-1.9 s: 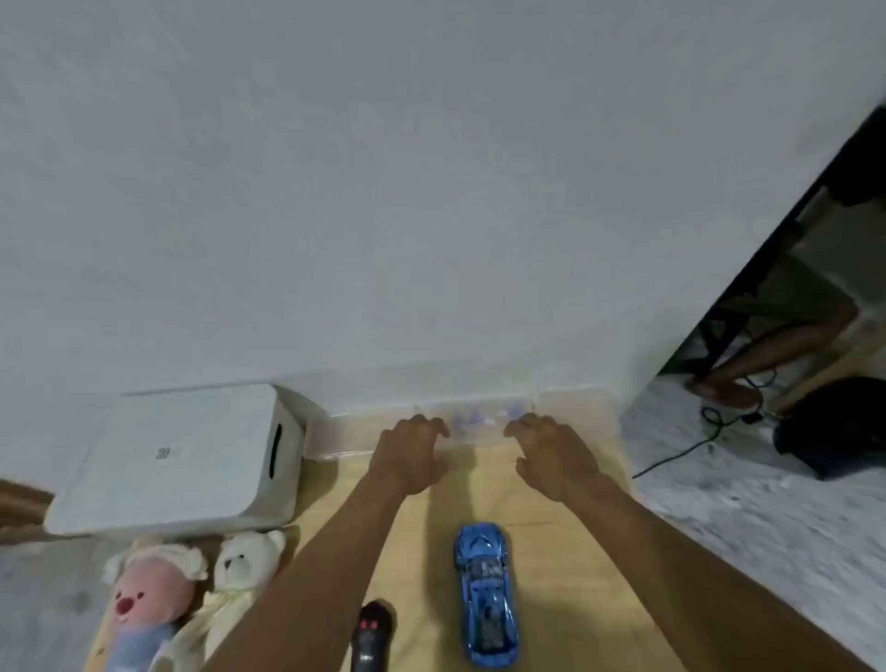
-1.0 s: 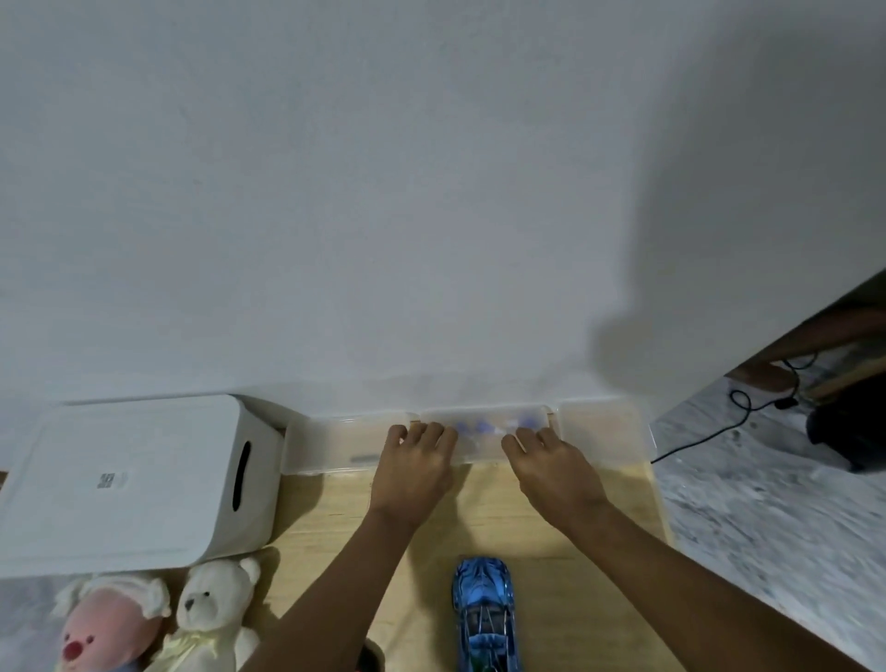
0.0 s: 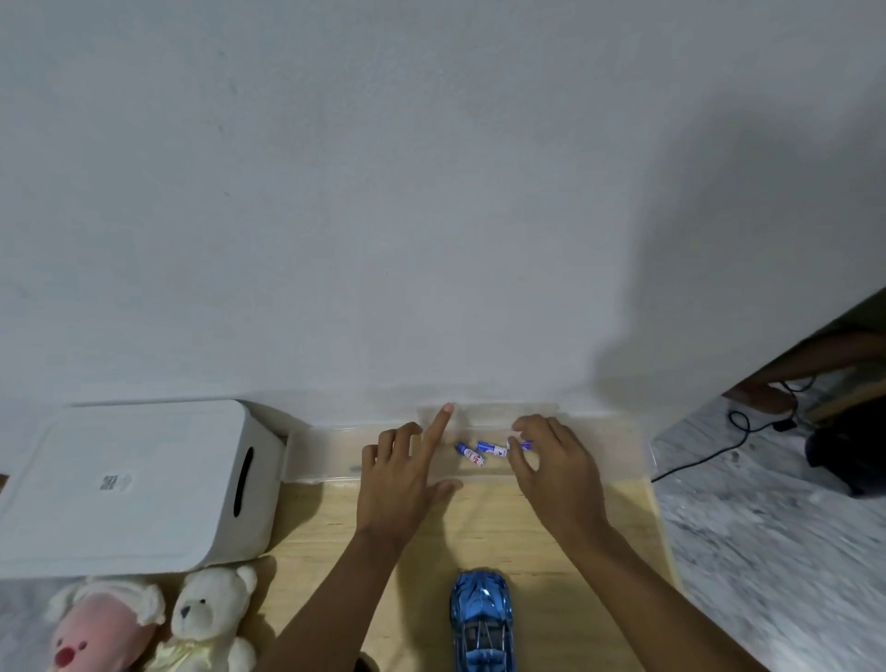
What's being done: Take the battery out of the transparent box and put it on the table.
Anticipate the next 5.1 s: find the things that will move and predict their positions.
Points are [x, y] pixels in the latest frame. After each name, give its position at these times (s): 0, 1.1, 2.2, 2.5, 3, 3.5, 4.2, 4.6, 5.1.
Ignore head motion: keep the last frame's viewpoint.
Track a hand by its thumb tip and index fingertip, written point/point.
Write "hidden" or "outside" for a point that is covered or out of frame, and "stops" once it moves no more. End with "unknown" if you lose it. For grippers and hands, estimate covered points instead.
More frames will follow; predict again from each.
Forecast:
bunch of new blue batteries: [491, 450] [491, 445] [489, 467] [487, 507] stops
long transparent box lid: [491, 413] [488, 414] [487, 414] [487, 414] [487, 414] [487, 412] [487, 413] [486, 413] [483, 432]
left hand: [462, 485]/[437, 405] [461, 482]/[433, 404] [461, 486]/[433, 404] [461, 486]/[433, 406] [462, 484]/[433, 405] [461, 484]/[433, 403] [460, 484]/[433, 404] [461, 483]/[433, 403] [455, 481]/[428, 429]
right hand: [518, 446]/[516, 432] [474, 445]/[474, 439] [488, 462]/[489, 457] [500, 506]/[496, 500] [483, 507]/[486, 506] [481, 519]/[492, 501] [506, 556]/[474, 527] [524, 464]/[524, 427] [529, 446]/[527, 426]

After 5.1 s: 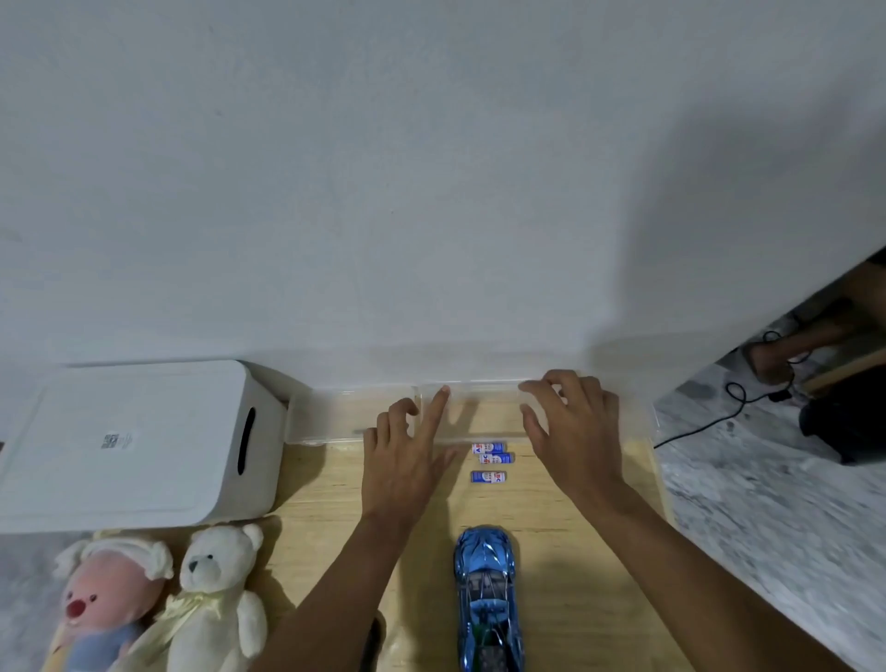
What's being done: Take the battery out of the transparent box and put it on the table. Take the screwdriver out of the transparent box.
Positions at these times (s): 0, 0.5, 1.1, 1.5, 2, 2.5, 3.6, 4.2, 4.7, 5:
small black-handled screwdriver: [362, 433] [362, 433] [362, 433] [362, 433] [362, 433] [362, 433] [366, 436] [371, 426] [458, 466] [543, 578]
long transparent box lid: [487, 394] [486, 414] stops
long transparent box lid: [346, 413] [346, 413] [346, 413] [346, 413] [346, 412] [349, 409] [349, 385] [355, 387] [354, 413] [351, 426]
left hand: [459, 441]/[432, 390] [433, 459]/[431, 429] [427, 469]/[431, 424] [337, 467]/[331, 421] [302, 451]/[324, 417] [319, 456]/[328, 424] [338, 443]/[307, 370] [337, 448]/[310, 371] [340, 480]/[302, 401] [421, 577]/[424, 501]
right hand: [533, 406]/[531, 387] [529, 444]/[525, 429] [489, 486]/[483, 471] [458, 480]/[451, 468] [414, 466]/[388, 437] [403, 469]/[387, 445] [371, 426]/[367, 417] [374, 428]/[373, 426] [447, 447]/[438, 428] [513, 579]/[509, 564]

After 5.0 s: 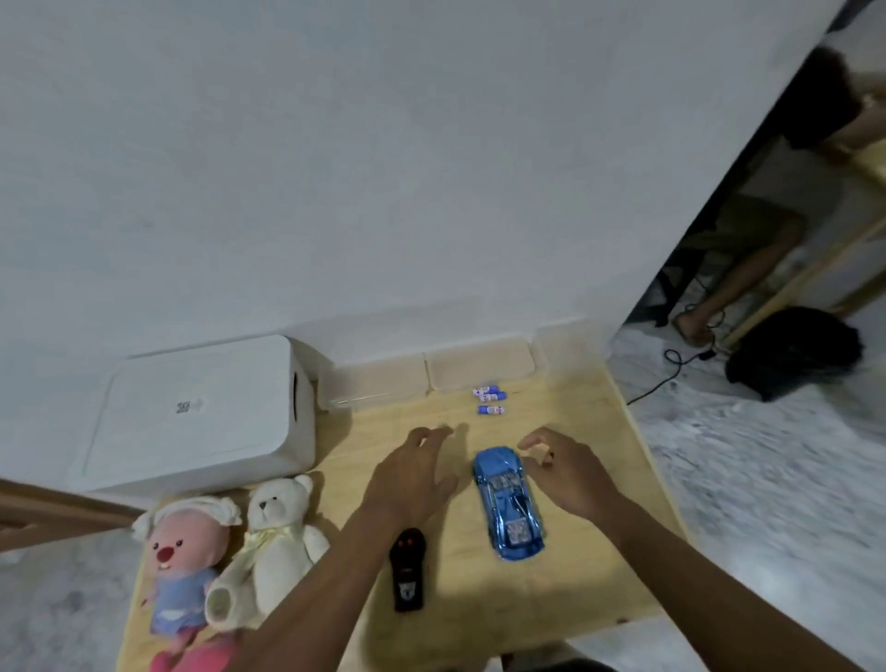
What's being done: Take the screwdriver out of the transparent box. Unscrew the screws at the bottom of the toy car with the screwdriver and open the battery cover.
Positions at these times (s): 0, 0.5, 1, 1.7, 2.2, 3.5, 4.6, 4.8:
small black-handled screwdriver: [545, 459] hidden hidden hidden hidden [541, 423] [528, 419] [529, 423]
blue toy car: [507, 502] [507, 502] [519, 470] [521, 448] [521, 451] [516, 478] stops
left hand: [455, 473]/[446, 422] [511, 522]/[497, 470] [508, 465]/[504, 449] [501, 444]/[491, 414] [536, 475]/[510, 426] [536, 510]/[504, 459] [526, 506]/[498, 459] [528, 504]/[500, 457]
right hand: [524, 459]/[519, 450] [533, 504]/[518, 468] [539, 459]/[529, 441] [531, 456]/[529, 419] [547, 445]/[547, 430] [537, 430]/[545, 427] [530, 422]/[520, 413] [525, 424]/[520, 419]

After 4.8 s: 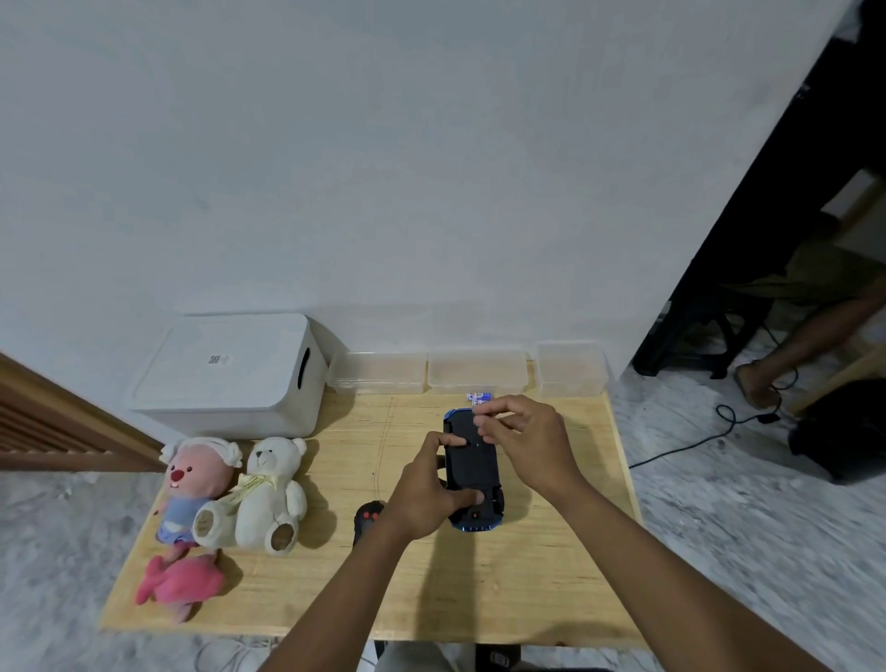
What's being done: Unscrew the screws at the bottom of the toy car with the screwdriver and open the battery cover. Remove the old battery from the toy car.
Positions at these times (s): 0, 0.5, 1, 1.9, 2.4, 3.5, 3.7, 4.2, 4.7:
small black-handled screwdriver: [487, 418] [490, 416] [489, 412] [494, 397] [503, 496] [500, 493] [500, 492] [500, 492] hidden
blue toy car: [473, 470] [476, 467] [476, 466] [467, 464] [444, 476] [456, 480] [453, 479] [459, 489] [455, 473]
black battery cover: [472, 467] [472, 467] [472, 467] [472, 467] [472, 467] [451, 469] [490, 454] [547, 496] [551, 499]
left hand: [478, 497]/[461, 449] [482, 495]/[464, 445] [481, 494]/[463, 445] [470, 492]/[457, 444] [452, 503]/[434, 455] [460, 509]/[449, 443] [457, 511]/[445, 443] [459, 525]/[448, 451] [467, 517]/[446, 442]
right hand: [481, 418]/[477, 412] [482, 416]/[477, 406] [486, 416]/[478, 403] [495, 403]/[499, 395] [497, 495]/[501, 482] [465, 496]/[463, 451] [503, 486]/[503, 443] [555, 519]/[561, 472] [450, 464]/[471, 463]

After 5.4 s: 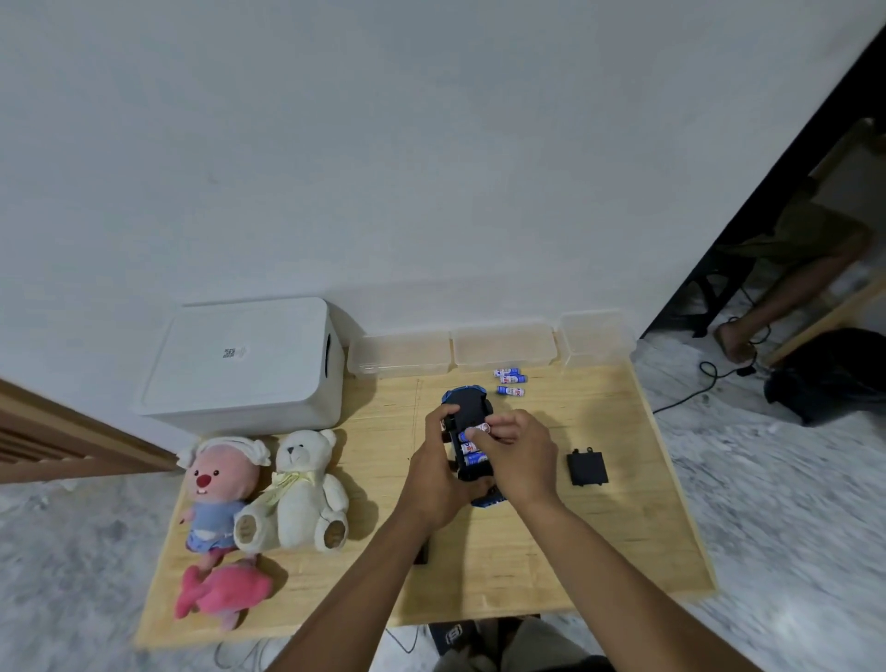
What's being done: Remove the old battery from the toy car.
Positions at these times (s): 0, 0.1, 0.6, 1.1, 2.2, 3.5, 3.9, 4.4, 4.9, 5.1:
blue toy car: [472, 445] [474, 446] [474, 444] [470, 444] [469, 449] [474, 449] [478, 456] [475, 461] [478, 465] [483, 465]
bunch of old blue batteries: [476, 442] [476, 442] [478, 446] [476, 449] [473, 453] [483, 451] [478, 459] [472, 469] [510, 446] [517, 444]
left hand: [489, 486]/[460, 412] [483, 484]/[455, 411] [486, 488]/[462, 411] [487, 489]/[460, 411] [478, 490]/[454, 415] [487, 495]/[463, 415] [488, 497]/[469, 420] [482, 503]/[462, 425] stops
right hand: [470, 428]/[487, 423] [484, 413]/[495, 413] [469, 445]/[490, 437] [456, 451]/[483, 438] [462, 449]/[485, 445] [466, 456]/[497, 435] [463, 460]/[496, 442] [478, 455]/[479, 442] [505, 418]/[499, 421] [521, 434]/[501, 441]

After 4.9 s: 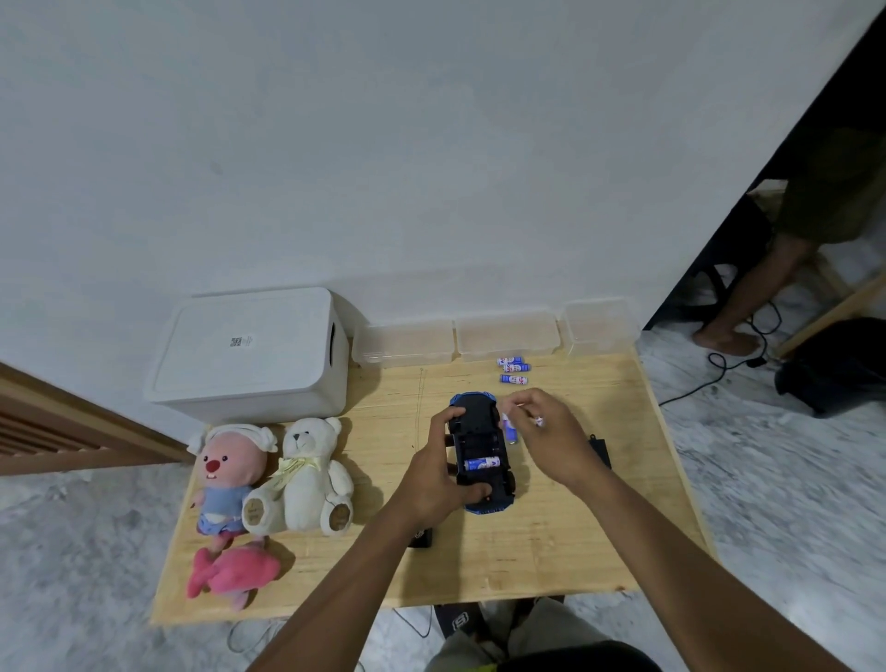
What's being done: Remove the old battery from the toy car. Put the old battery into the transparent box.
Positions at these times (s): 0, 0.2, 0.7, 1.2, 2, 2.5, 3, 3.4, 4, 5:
blue toy car: [480, 452] [485, 451] [480, 446] [472, 435] [487, 444] [484, 468] [486, 468] [476, 463] stops
bunch of old blue batteries: [511, 431] [519, 430] [480, 461] [475, 451] [550, 417] [527, 465] [575, 427] [657, 361] [646, 345] [650, 343]
square transparent box lid: [599, 323] [599, 323] [599, 323] [599, 323] [599, 323] [599, 323] [599, 323] [599, 323] [604, 321] [613, 310]
left hand: [484, 490]/[463, 413] [487, 490]/[468, 413] [490, 488]/[464, 410] [491, 475]/[459, 406] [491, 484]/[470, 405] [488, 498]/[474, 427] [502, 457]/[471, 398] [584, 365]/[569, 314] [601, 336]/[583, 310] [590, 311]/[592, 295]
right hand: [506, 403]/[500, 406] [523, 419]/[503, 426] [490, 451]/[505, 457] [481, 442]/[496, 444] [530, 408]/[516, 409] [499, 476]/[503, 420] [555, 419]/[539, 419] [629, 365]/[638, 327] [617, 344]/[634, 301] [617, 342]/[647, 300]

